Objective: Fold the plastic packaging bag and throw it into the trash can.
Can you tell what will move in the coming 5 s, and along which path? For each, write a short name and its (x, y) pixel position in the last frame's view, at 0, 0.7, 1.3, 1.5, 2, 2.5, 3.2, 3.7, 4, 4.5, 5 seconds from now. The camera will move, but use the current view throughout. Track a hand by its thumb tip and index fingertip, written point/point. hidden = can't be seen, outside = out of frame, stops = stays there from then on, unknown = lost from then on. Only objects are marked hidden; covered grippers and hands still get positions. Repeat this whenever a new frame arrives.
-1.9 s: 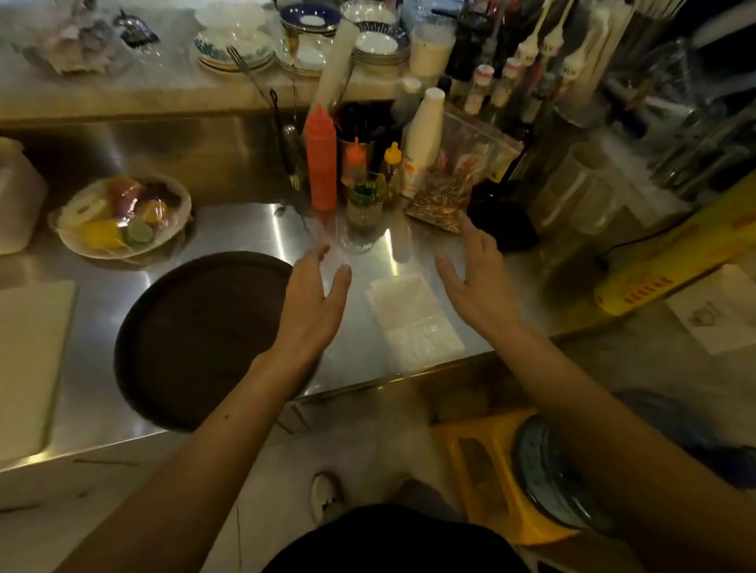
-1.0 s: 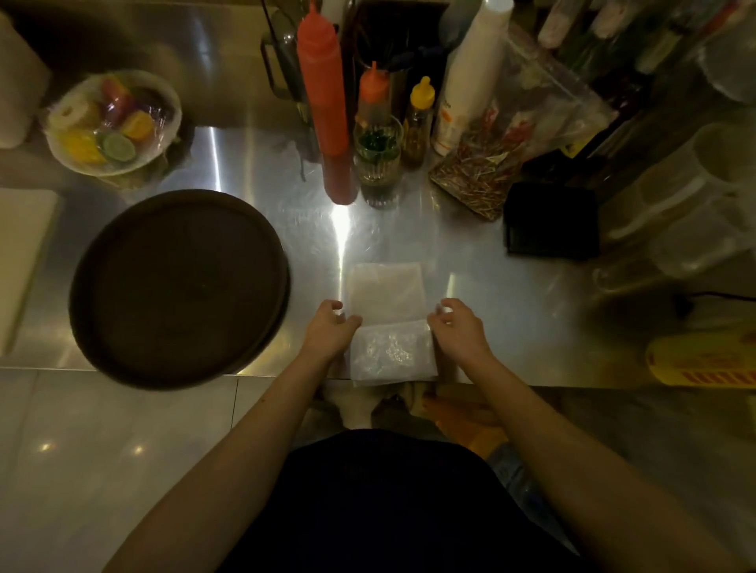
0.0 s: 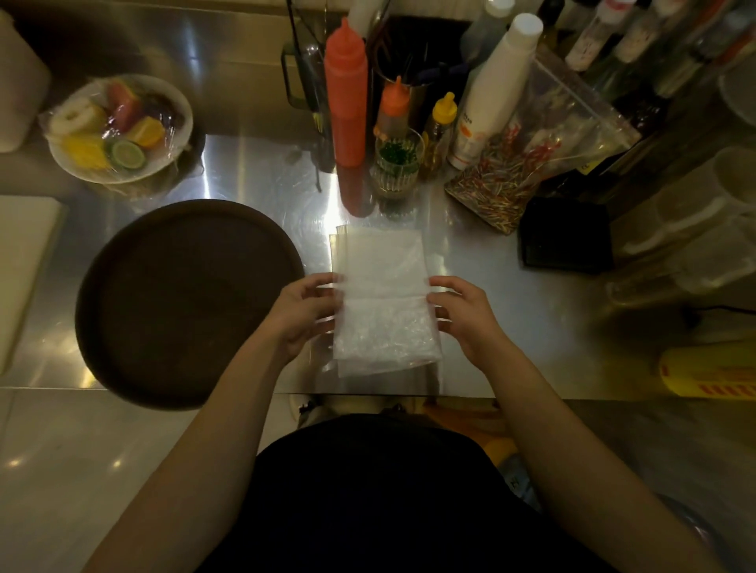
translucent plastic packaging bag: (384, 299) (364, 290) (369, 298) (372, 295) (362, 289) (363, 278) (366, 278) (367, 282) (350, 283) (273, 286) (182, 319)
left hand: (340, 302)/(347, 280) (312, 287)/(318, 272) (303, 252)/(324, 261) (331, 267)/(338, 263) (334, 284)/(335, 259) (344, 281)/(344, 264) (333, 281)/(342, 272) (322, 295)/(333, 276) (304, 296)/(303, 271) (223, 299)/(223, 286) (135, 360)/(116, 326)
right hand: (428, 296)/(424, 282) (406, 280)/(408, 267) (420, 270)/(413, 264) (420, 265)/(412, 258) (416, 242)/(410, 228) (380, 271)/(389, 245) (398, 280)/(401, 256) (400, 279)/(403, 255) (385, 288)/(388, 255) (316, 282)/(311, 266) (223, 303)/(216, 281)

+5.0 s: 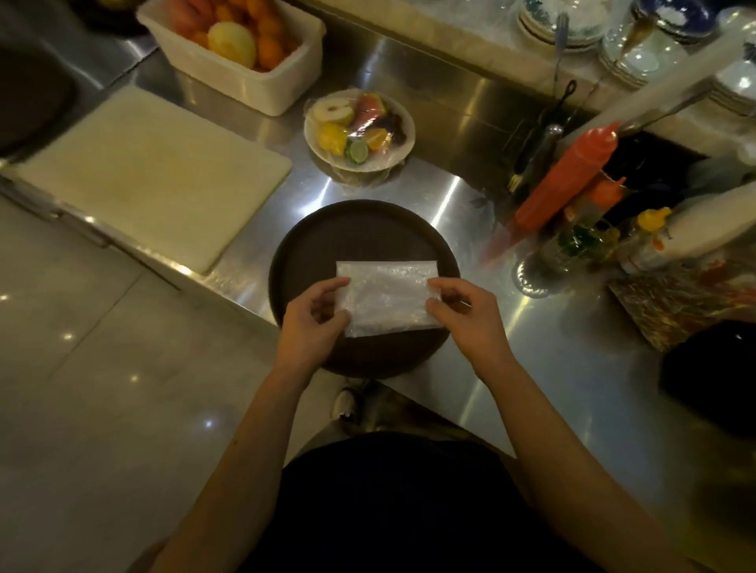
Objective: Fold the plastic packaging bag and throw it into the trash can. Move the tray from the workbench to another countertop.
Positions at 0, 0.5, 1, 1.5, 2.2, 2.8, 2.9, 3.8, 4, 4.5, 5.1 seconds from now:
translucent plastic packaging bag: (387, 298) (294, 400) outside outside outside outside outside outside outside outside hidden
left hand: (345, 314)/(344, 281) (282, 489)/(251, 463) outside outside outside outside outside outside outside outside (303, 448)/(301, 410)
right hand: (427, 300)/(426, 280) (339, 404)/(315, 378) outside outside outside outside outside outside outside outside (388, 423)/(398, 382)

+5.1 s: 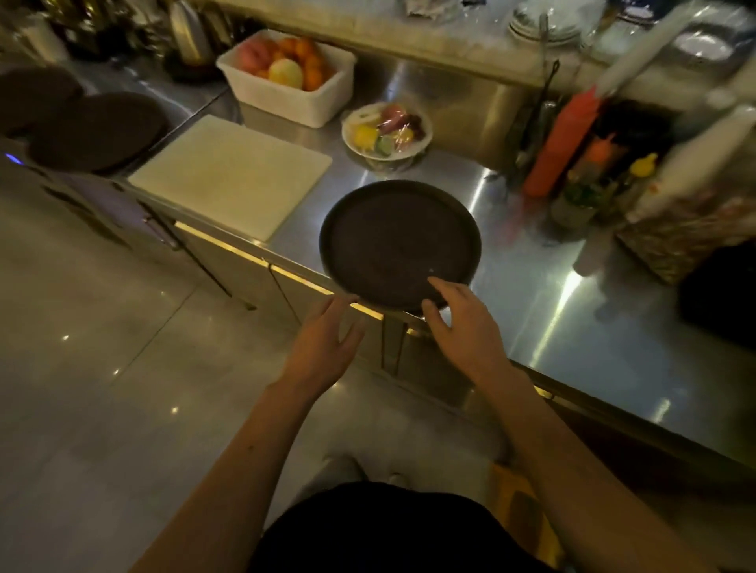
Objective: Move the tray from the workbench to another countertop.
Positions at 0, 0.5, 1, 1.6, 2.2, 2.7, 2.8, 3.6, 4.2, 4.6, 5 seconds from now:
round dark brown tray: (400, 246) (400, 246) (394, 241) (398, 250) (395, 256) (385, 264) (379, 264) (228, 276) (103, 296) (77, 240) (72, 200)
left hand: (361, 321)/(357, 297) (354, 252)/(353, 238) (342, 232)/(332, 217) (343, 232)/(327, 218) (345, 232)/(316, 219) (329, 245)/(292, 234) (322, 246)/(283, 235) (141, 291)/(80, 294) outside outside outside
right hand: (426, 301)/(432, 277) (431, 256)/(447, 242) (451, 242)/(470, 230) (453, 252)/(476, 240) (449, 245)/(478, 231) (449, 240)/(464, 225) (444, 237)/(457, 221) (284, 219)/(297, 195) (147, 224)/(164, 195) (127, 178)/(144, 154) (119, 144)/(134, 123)

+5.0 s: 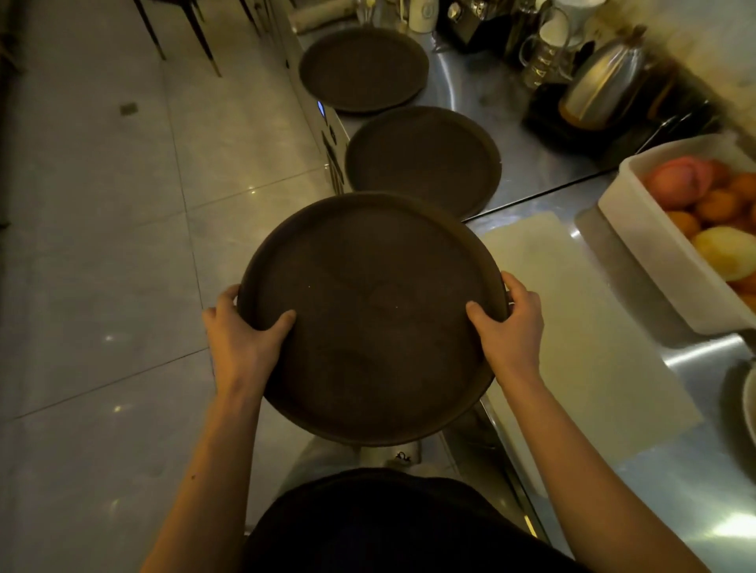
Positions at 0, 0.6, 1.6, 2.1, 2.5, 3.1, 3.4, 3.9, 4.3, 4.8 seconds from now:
round dark brown tray: (373, 318) (336, 212) (416, 173) (419, 176) (418, 176) (416, 178) (416, 178) (416, 170) (424, 170) (424, 170)
left hand: (292, 307)/(235, 280) (271, 181)/(238, 155) (371, 135)/(352, 111) (378, 141)/(362, 121) (376, 141)/(363, 120) (373, 145)/(359, 128) (373, 150)/(359, 129) (374, 137)/(363, 118) (346, 105)/(340, 99) (252, 79)/(251, 71)
right hand: (472, 298)/(503, 269) (413, 205)/(445, 189) (472, 181)/(500, 178) (474, 184)/(502, 183) (472, 187)/(500, 185) (470, 189)/(500, 184) (470, 187)/(500, 182) (473, 171)/(494, 165) (413, 117)/(429, 108) (310, 79)/(324, 71)

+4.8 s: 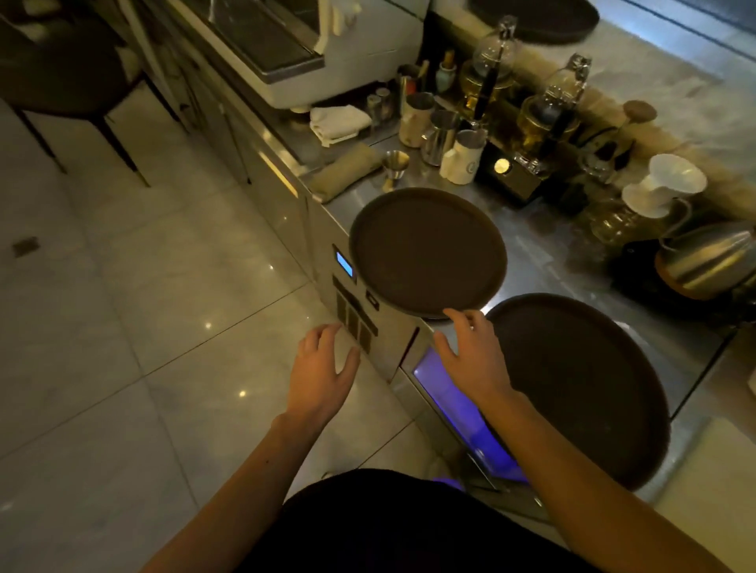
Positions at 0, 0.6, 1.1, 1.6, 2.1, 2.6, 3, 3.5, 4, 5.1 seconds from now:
round dark brown tray: (428, 252) (428, 252) (426, 252) (421, 255) (406, 254) (431, 275) (489, 329) (552, 396) (553, 374) (561, 387)
left hand: (355, 346)/(340, 322) (343, 286)/(330, 266) (382, 230)/(367, 213) (380, 227)/(363, 207) (372, 216)/(353, 191) (404, 222)/(397, 190) (466, 266)/(462, 227) (524, 336)/(509, 288) (527, 320)/(514, 285) (521, 339)/(509, 305)
right hand: (438, 332)/(445, 310) (435, 283)/(453, 263) (472, 266)/(497, 254) (464, 266)/(492, 261) (454, 267)/(491, 264) (477, 313)/(527, 320) (540, 384)/(599, 403) (624, 462)/(684, 475) (614, 429)/(661, 446) (620, 448)/(662, 460)

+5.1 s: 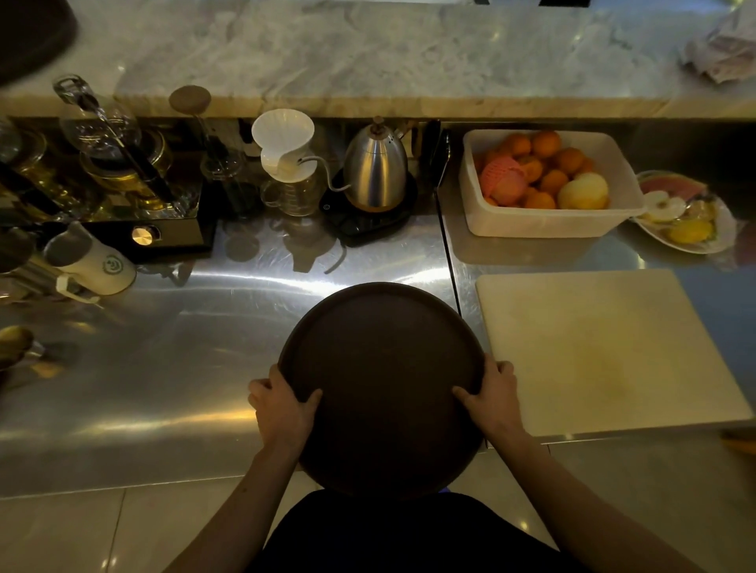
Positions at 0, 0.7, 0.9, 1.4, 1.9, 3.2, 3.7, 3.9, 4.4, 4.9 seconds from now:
round dark brown tray: (383, 389) (381, 392) (381, 392) (377, 392) (381, 394) (381, 394) (381, 394) (381, 394) (381, 393) (336, 356)
left hand: (319, 391)/(282, 371) (319, 393)/(279, 375) (318, 396)/(277, 373) (315, 401)/(276, 370) (309, 410)/(283, 385) (48, 464)/(46, 419) (188, 401)/(171, 367) (244, 382)/(220, 354) (299, 391)/(277, 382) (254, 365)/(229, 347)
right hand: (453, 390)/(478, 361) (453, 390)/(478, 361) (448, 393)/(479, 359) (447, 396)/(482, 360) (424, 392)/(445, 356) (167, 413)/(196, 359) (302, 348)/(325, 309) (364, 330)/(386, 296) (424, 350)/(446, 319) (382, 309)/(411, 274)

